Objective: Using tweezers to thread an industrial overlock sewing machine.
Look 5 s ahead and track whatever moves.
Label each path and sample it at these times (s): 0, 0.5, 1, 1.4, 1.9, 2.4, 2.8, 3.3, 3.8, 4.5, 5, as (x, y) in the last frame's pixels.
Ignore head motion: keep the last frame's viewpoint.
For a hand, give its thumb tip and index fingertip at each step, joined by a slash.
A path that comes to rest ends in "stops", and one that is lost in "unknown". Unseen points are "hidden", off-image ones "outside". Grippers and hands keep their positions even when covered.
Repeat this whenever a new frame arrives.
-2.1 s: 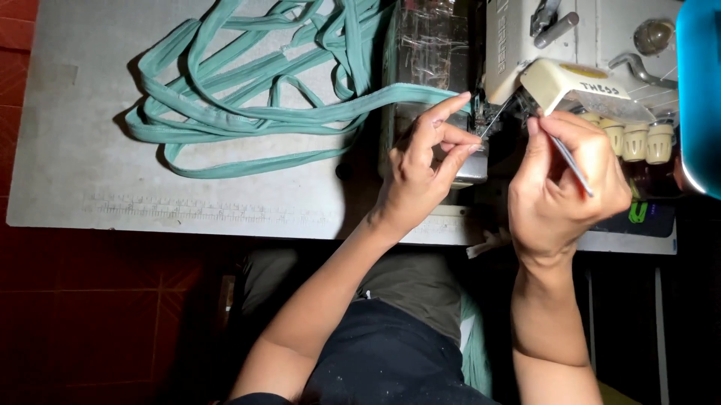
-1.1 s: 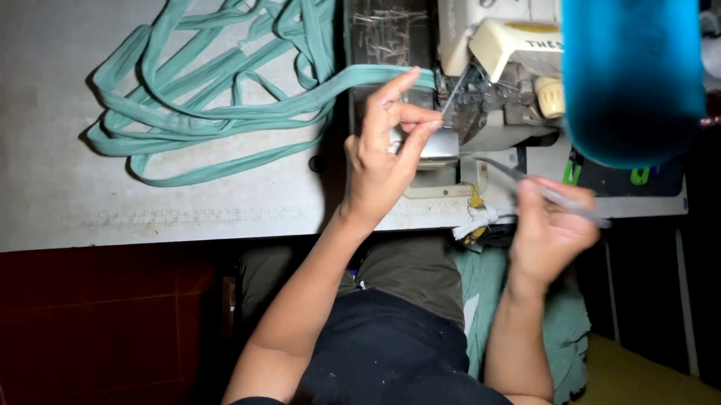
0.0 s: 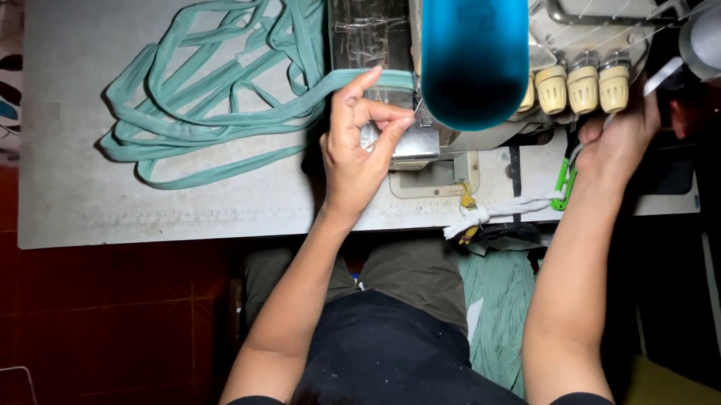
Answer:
metal tweezers: (626, 108) hidden hidden hidden hidden (644, 107) (611, 205) (532, 201) (509, 206) stops
thin white thread: (418, 107) (419, 98) (422, 110) (425, 119) (415, 107) (420, 104) (435, 116) (433, 126) stops
left hand: (407, 116)/(376, 71) (406, 125)/(382, 76) (429, 114)/(438, 100) (410, 136)/(410, 137) (393, 136)/(405, 117) (405, 134)/(404, 138) (448, 169)/(451, 168) (425, 166)/(412, 122) (429, 168)/(421, 124) (431, 168)/(427, 137) (428, 168)/(424, 134)
right hand: (638, 80)/(623, 65) (634, 67)/(614, 65) (640, 73)/(618, 76) (636, 66)/(610, 62) (625, 65)/(608, 59) (637, 78)/(625, 68) outside/(647, 195) (509, 198)/(535, 194) (491, 200)/(514, 202) (487, 198)/(510, 204) (486, 198)/(507, 204)

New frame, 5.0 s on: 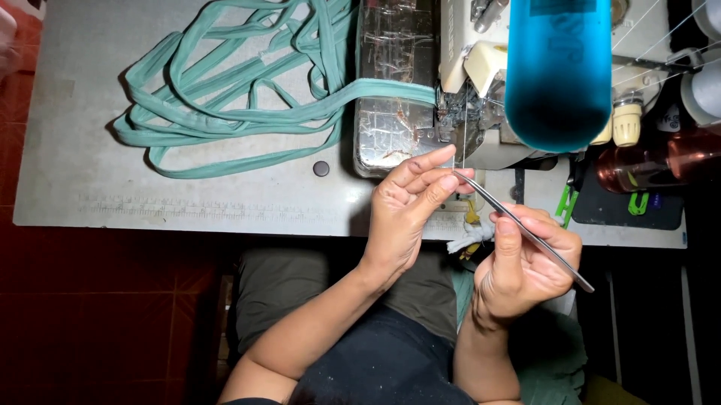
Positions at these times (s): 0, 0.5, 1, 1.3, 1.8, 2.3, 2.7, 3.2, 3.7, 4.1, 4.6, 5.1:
metal tweezers: (524, 228) (534, 240) (528, 247) (504, 245) (501, 251) (555, 211) (524, 174) (522, 169) (513, 165) (504, 160) (505, 151) (506, 151)
thin white thread: (466, 139) (478, 141) (460, 139) (464, 143) (465, 144) (473, 130) (462, 115) (462, 116) hidden hidden hidden hidden
left hand: (454, 181)/(451, 149) (435, 164)/(425, 124) (413, 163)/(417, 131) (422, 171)/(428, 138) (424, 171)/(426, 140) (352, 137)/(329, 124) (401, 141)/(409, 134) (393, 141)/(404, 135) stops
right hand: (506, 215)/(526, 224) (509, 222)/(529, 238) (508, 243)/(534, 245) (478, 232)/(502, 238) (475, 230)/(491, 245) (536, 198)/(555, 206) (503, 148)/(503, 160) (506, 143)/(500, 157) (502, 142)/(490, 149) (492, 143)/(481, 148) (476, 131)/(491, 138) (477, 130)/(488, 140)

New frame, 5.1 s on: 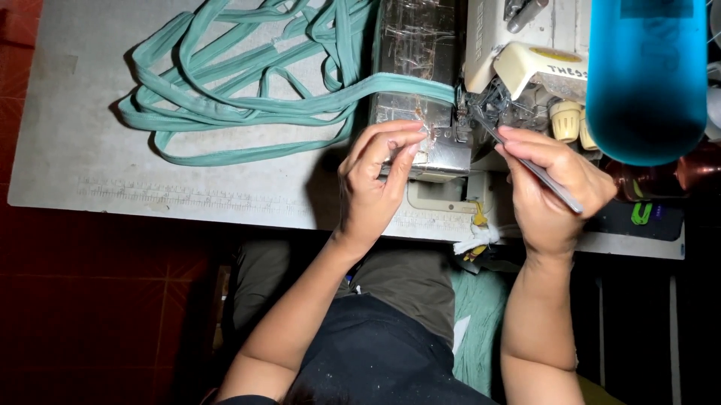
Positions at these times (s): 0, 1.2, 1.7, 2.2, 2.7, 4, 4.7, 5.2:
metal tweezers: (525, 160) hidden hidden hidden hidden (603, 258) (519, 220) (516, 222)
thin white thread: hidden (468, 122) hidden hidden hidden (486, 129) (487, 136) (489, 136)
left hand: (411, 142)/(421, 136) (447, 141)/(461, 127) (440, 134)/(469, 116) (443, 132)/(474, 116) (447, 130)/(475, 117) (478, 188)/(480, 153) (468, 176)/(470, 153) (472, 175)/(474, 154)
right hand: (496, 136)/(508, 148) (651, 120)/(627, 134) (662, 110)/(642, 112) (668, 118)/(645, 99) (707, 109)/(677, 98) (685, 291)/(625, 235) (503, 208)/(519, 208) (500, 208)/(512, 214)

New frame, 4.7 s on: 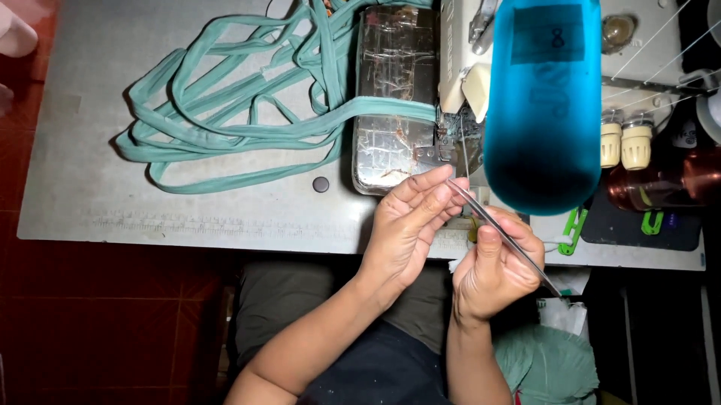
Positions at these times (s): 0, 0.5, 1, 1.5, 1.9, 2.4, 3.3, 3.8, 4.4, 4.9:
metal tweezers: (502, 235) (499, 237) (516, 253) (490, 249) (484, 247) (506, 240) (484, 219) (471, 202) stops
thin white thread: (464, 152) (465, 151) (461, 158) (461, 156) (462, 156) (456, 171) (438, 127) (433, 130) stops
left hand: (446, 192)/(450, 169) (450, 191)/(454, 169) (406, 165)/(423, 157) (418, 180)/(429, 181) (418, 179)/(430, 180) (369, 160)/(381, 156) (413, 147)/(419, 138) stops
right hand: (485, 223)/(502, 223) (482, 224)/(495, 228) (498, 239)/(508, 247) (472, 242)/(487, 246) (459, 231)/(473, 236) (492, 232)/(502, 237) (468, 191)/(473, 198) (461, 173)/(464, 179) stops

